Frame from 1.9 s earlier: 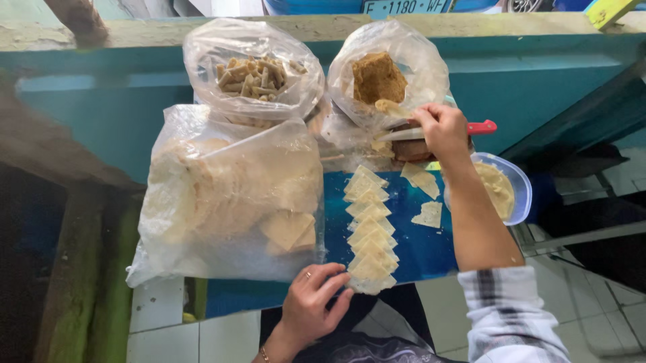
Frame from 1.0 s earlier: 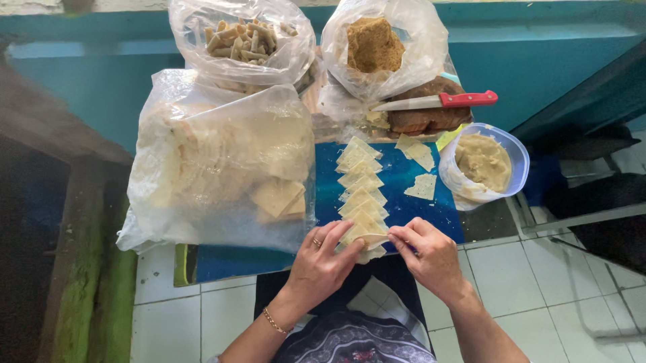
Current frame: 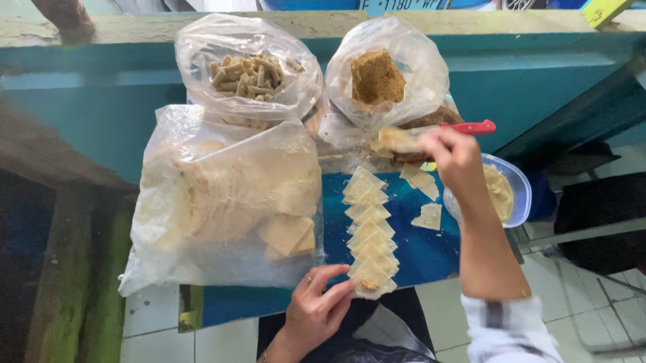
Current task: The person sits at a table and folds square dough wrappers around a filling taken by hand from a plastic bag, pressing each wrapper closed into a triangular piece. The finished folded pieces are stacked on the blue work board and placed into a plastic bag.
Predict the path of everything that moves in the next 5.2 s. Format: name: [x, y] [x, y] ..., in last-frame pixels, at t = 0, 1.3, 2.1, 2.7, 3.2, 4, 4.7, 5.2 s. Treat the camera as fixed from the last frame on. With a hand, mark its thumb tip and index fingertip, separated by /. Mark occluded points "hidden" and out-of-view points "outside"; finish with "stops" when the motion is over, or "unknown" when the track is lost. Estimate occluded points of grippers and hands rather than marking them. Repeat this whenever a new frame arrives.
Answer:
small white plastic spoon: [402, 141] [371, 99] stops
left hand: [349, 293]/[352, 282] [351, 286]/[344, 283] [358, 302]/[355, 289] [360, 305]/[362, 292] [359, 296]/[362, 290] [359, 290]/[364, 284] [362, 282]/[359, 280] [357, 289]/[359, 271]
right hand: [429, 143]/[426, 146] [385, 288]/[391, 276] [385, 295]/[387, 284] [375, 297]/[381, 285] [373, 294]/[374, 285] [372, 289]/[374, 281] [369, 288]/[376, 280] [371, 276]/[376, 271]

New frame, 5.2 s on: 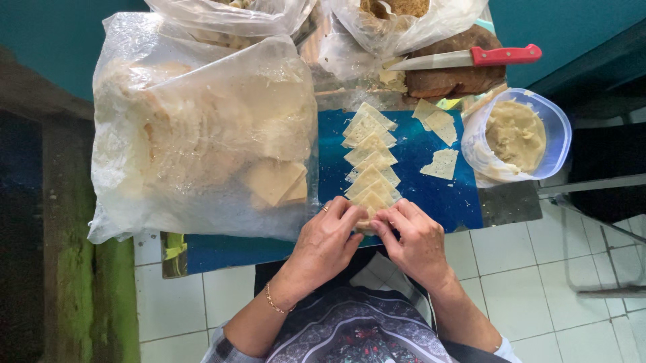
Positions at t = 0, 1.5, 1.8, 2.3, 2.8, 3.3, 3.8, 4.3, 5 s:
small white plastic spoon: [386, 7] [386, 7] [387, 7] [390, 7] outside outside [402, 160] [389, 210] [386, 212]
square dough wrapper: [367, 222] [375, 115] hidden hidden hidden hidden hidden hidden hidden
left hand: [359, 236]/[361, 218] [362, 221]/[357, 212] [366, 222]/[362, 217] [370, 225]/[361, 221] [367, 225]/[360, 220] [365, 223]/[357, 220] [353, 224]/[351, 216] [360, 231]/[375, 212] [357, 234]/[365, 215]
right hand: [374, 222]/[380, 218] [390, 122]/[386, 110] outside [399, 12]/[406, 12] outside outside [431, 158]/[419, 156] [416, 214]/[407, 202] [418, 219]/[408, 206]

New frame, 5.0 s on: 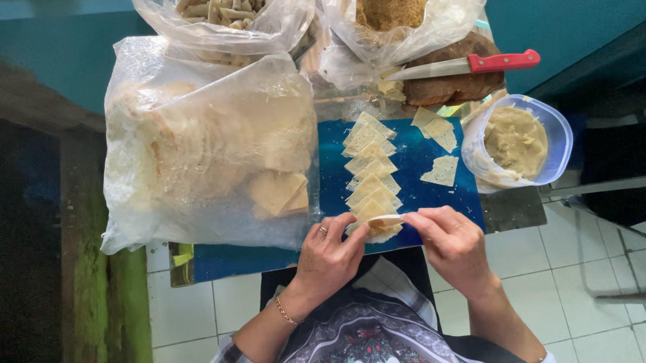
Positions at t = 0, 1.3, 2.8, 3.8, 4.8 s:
small white plastic spoon: [387, 221] [403, 24] [403, 24] hidden hidden
left hand: [360, 242]/[367, 224] [354, 235]/[349, 231] [356, 243]/[364, 229] [358, 238]/[358, 236] [365, 254]/[367, 248]
right hand: [420, 228]/[409, 215] [398, 232]/[408, 225] [375, 249]/[379, 227] [372, 252]/[372, 239] [379, 255]/[388, 239]

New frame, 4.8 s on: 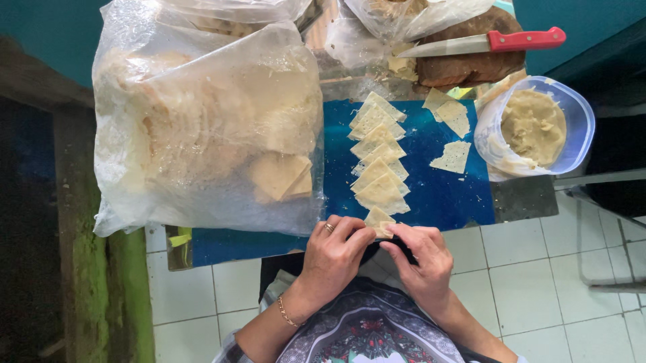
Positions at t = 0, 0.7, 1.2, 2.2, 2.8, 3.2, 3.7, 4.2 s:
right hand: [384, 242]/[393, 226] [382, 232]/[387, 230] [382, 233]/[385, 228] [383, 241]/[386, 234] [502, 166]/[512, 156] [448, 212]/[428, 204] [411, 228]/[389, 220] [387, 224]/[386, 214]

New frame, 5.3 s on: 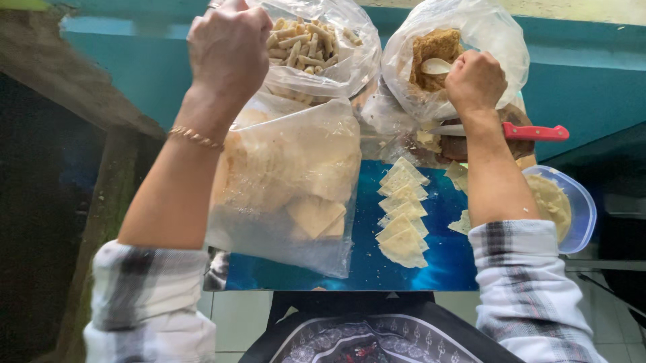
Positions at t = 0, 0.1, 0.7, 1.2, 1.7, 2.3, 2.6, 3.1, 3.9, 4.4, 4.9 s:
small white plastic spoon: [438, 67] [437, 68] [443, 59] [445, 115] [422, 248] [409, 250] [425, 242] [437, 80] [430, 235] [422, 250] [461, 97]
square dough wrapper: [305, 57] [298, 38] hidden hidden hidden hidden hidden hidden hidden hidden hidden
left hand: [260, 28]/[261, 35] [280, 34]/[280, 43] [302, 39]/[295, 28] [318, 75]/[316, 53] [378, 261]/[390, 248] [378, 268]/[390, 256] [375, 271]/[388, 254] [375, 268]/[382, 253] [381, 261]/[390, 247] [386, 267]/[401, 253] [383, 258]/[377, 250]
right hand: [461, 56]/[460, 59] [463, 62]/[458, 65] [465, 62]/[460, 63] [471, 117]/[463, 117] [439, 250]/[438, 243] [443, 267]/[428, 251] [451, 244]/[448, 235] [453, 68]/[455, 71] [451, 231]/[448, 227] [438, 255]/[436, 246] [488, 105]/[496, 104]

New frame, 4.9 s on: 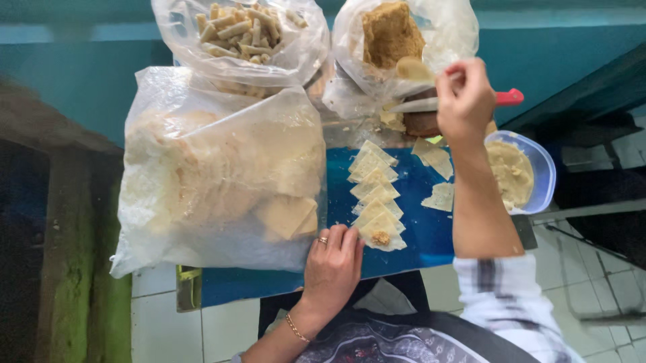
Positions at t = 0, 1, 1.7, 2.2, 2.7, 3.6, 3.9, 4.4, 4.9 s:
small white plastic spoon: [417, 71] [406, 59] [406, 59] hidden hidden hidden hidden hidden hidden
square dough wrapper: [382, 235] [381, 234] [377, 259] [375, 258] [377, 254] [375, 249] [374, 248] [375, 258] [381, 259]
left hand: [362, 244]/[356, 236] [365, 240]/[359, 239] [361, 269]/[351, 258] [362, 272]/[358, 269] [371, 280]/[373, 263] [368, 255]/[366, 252] [366, 265]/[368, 259] [369, 265]/[367, 260] [367, 272]/[373, 262]
right hand: [444, 75]/[451, 74] [393, 245]/[398, 241] [392, 262]/[391, 254] [388, 274]/[393, 257] [383, 281]/[384, 260] [383, 261]/[380, 255] [379, 264]/[376, 255] [379, 274]/[382, 263] [462, 219]/[471, 205]

